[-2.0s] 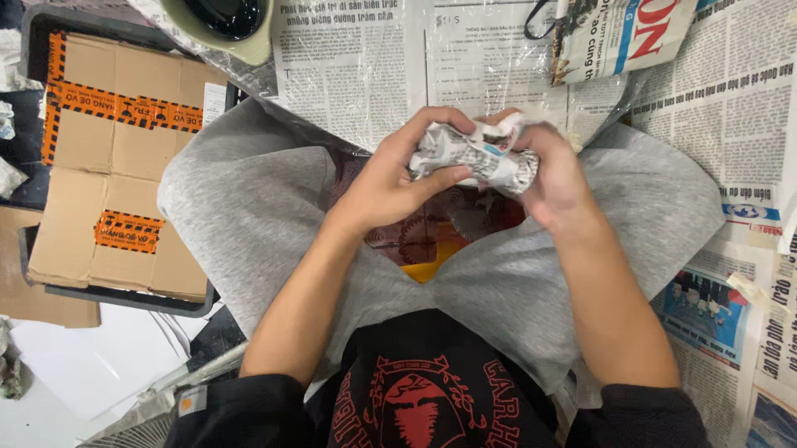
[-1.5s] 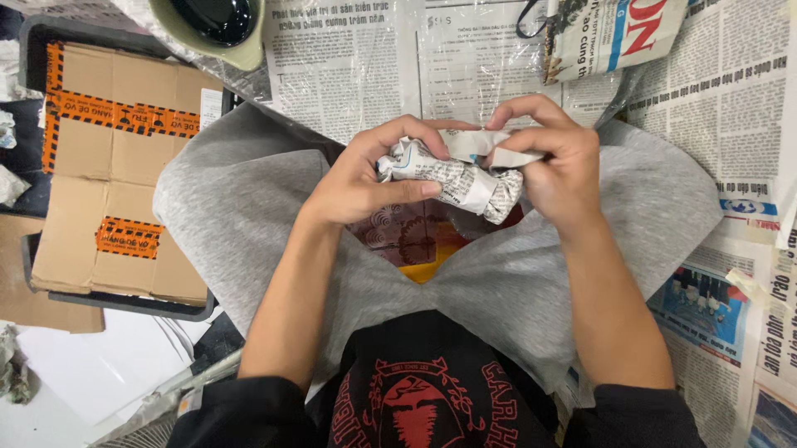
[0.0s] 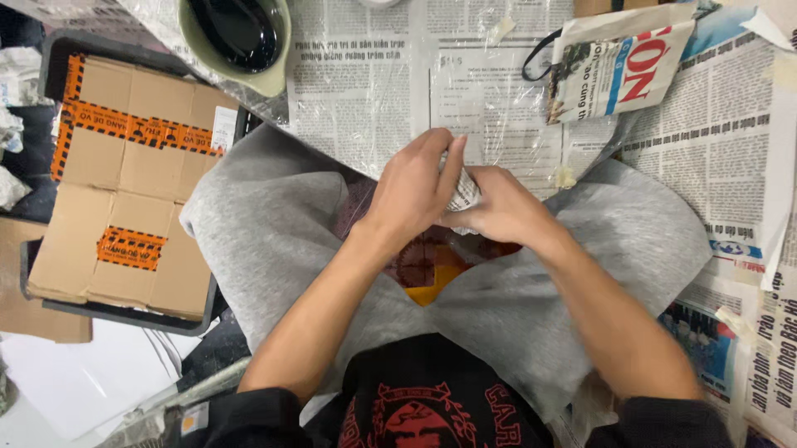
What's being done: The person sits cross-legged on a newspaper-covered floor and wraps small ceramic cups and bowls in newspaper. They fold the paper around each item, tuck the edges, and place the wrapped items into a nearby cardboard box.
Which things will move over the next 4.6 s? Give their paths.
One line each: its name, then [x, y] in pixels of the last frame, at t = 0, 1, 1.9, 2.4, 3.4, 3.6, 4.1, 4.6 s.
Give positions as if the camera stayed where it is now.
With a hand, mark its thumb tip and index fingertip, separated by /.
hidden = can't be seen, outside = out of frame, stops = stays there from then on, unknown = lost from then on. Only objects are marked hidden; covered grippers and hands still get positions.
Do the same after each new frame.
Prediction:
small newspaper-wrapped bundle: [458, 187] outside hidden hidden hidden hidden hidden hidden
newspaper sheet with teal and blue print: [619, 67] [619, 67] [619, 67] [619, 67] [590, 112] [560, 59] outside [517, 14]
left hand: [462, 141]/[448, 154] outside outside outside [460, 103]/[444, 79] [500, 74]/[488, 47] outside outside
right hand: [436, 226]/[452, 183] [425, 50]/[432, 42] outside outside [584, 100]/[585, 69] [574, 90]/[575, 77] [566, 131]/[570, 87] [580, 42]/[587, 23]

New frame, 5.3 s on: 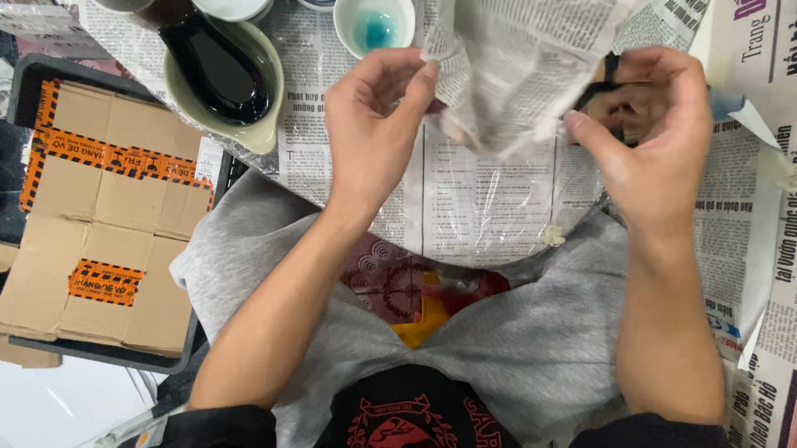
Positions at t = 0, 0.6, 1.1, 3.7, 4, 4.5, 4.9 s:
newspaper sheet with teal and blue print: [517, 68] [532, 79] [538, 86] [466, 158] [519, 165] [529, 173] [531, 159]
clear drinking glass: hidden hidden hidden hidden [458, 178] [453, 182] [468, 190]
left hand: [432, 76]/[435, 68] [426, 113]/[417, 48] [341, 90]/[270, 18] [347, 153]/[354, 88] [376, 178]/[341, 92] [353, 213]/[401, 179] [427, 210]/[425, 188]
right hand: [573, 112]/[628, 62] [568, 71]/[581, 58] [623, 88]/[636, 68] unknown

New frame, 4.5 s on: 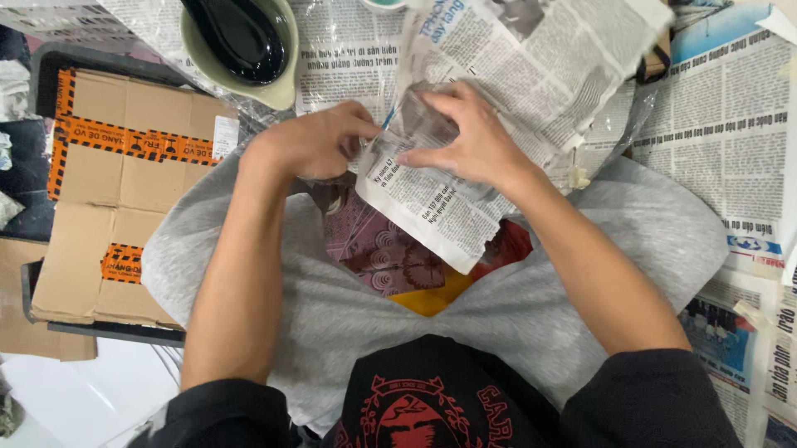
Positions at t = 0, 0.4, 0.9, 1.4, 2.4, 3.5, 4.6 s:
newspaper sheet with teal and blue print: [511, 106] [511, 90] [462, 97] [414, 119] [404, 133] [427, 146] [481, 81]
left hand: [339, 170]/[386, 134] [412, 160]/[409, 139] [397, 158]/[400, 150] [368, 183]/[385, 182] [379, 164]/[297, 136] [409, 188]/[390, 147] [365, 70]/[351, 44]
right hand: [399, 170]/[422, 94] [441, 141]/[456, 91] [459, 255]/[445, 247] [503, 170]/[495, 159] [452, 179]/[483, 156] [498, 164]/[500, 146] [478, 171]/[489, 115]

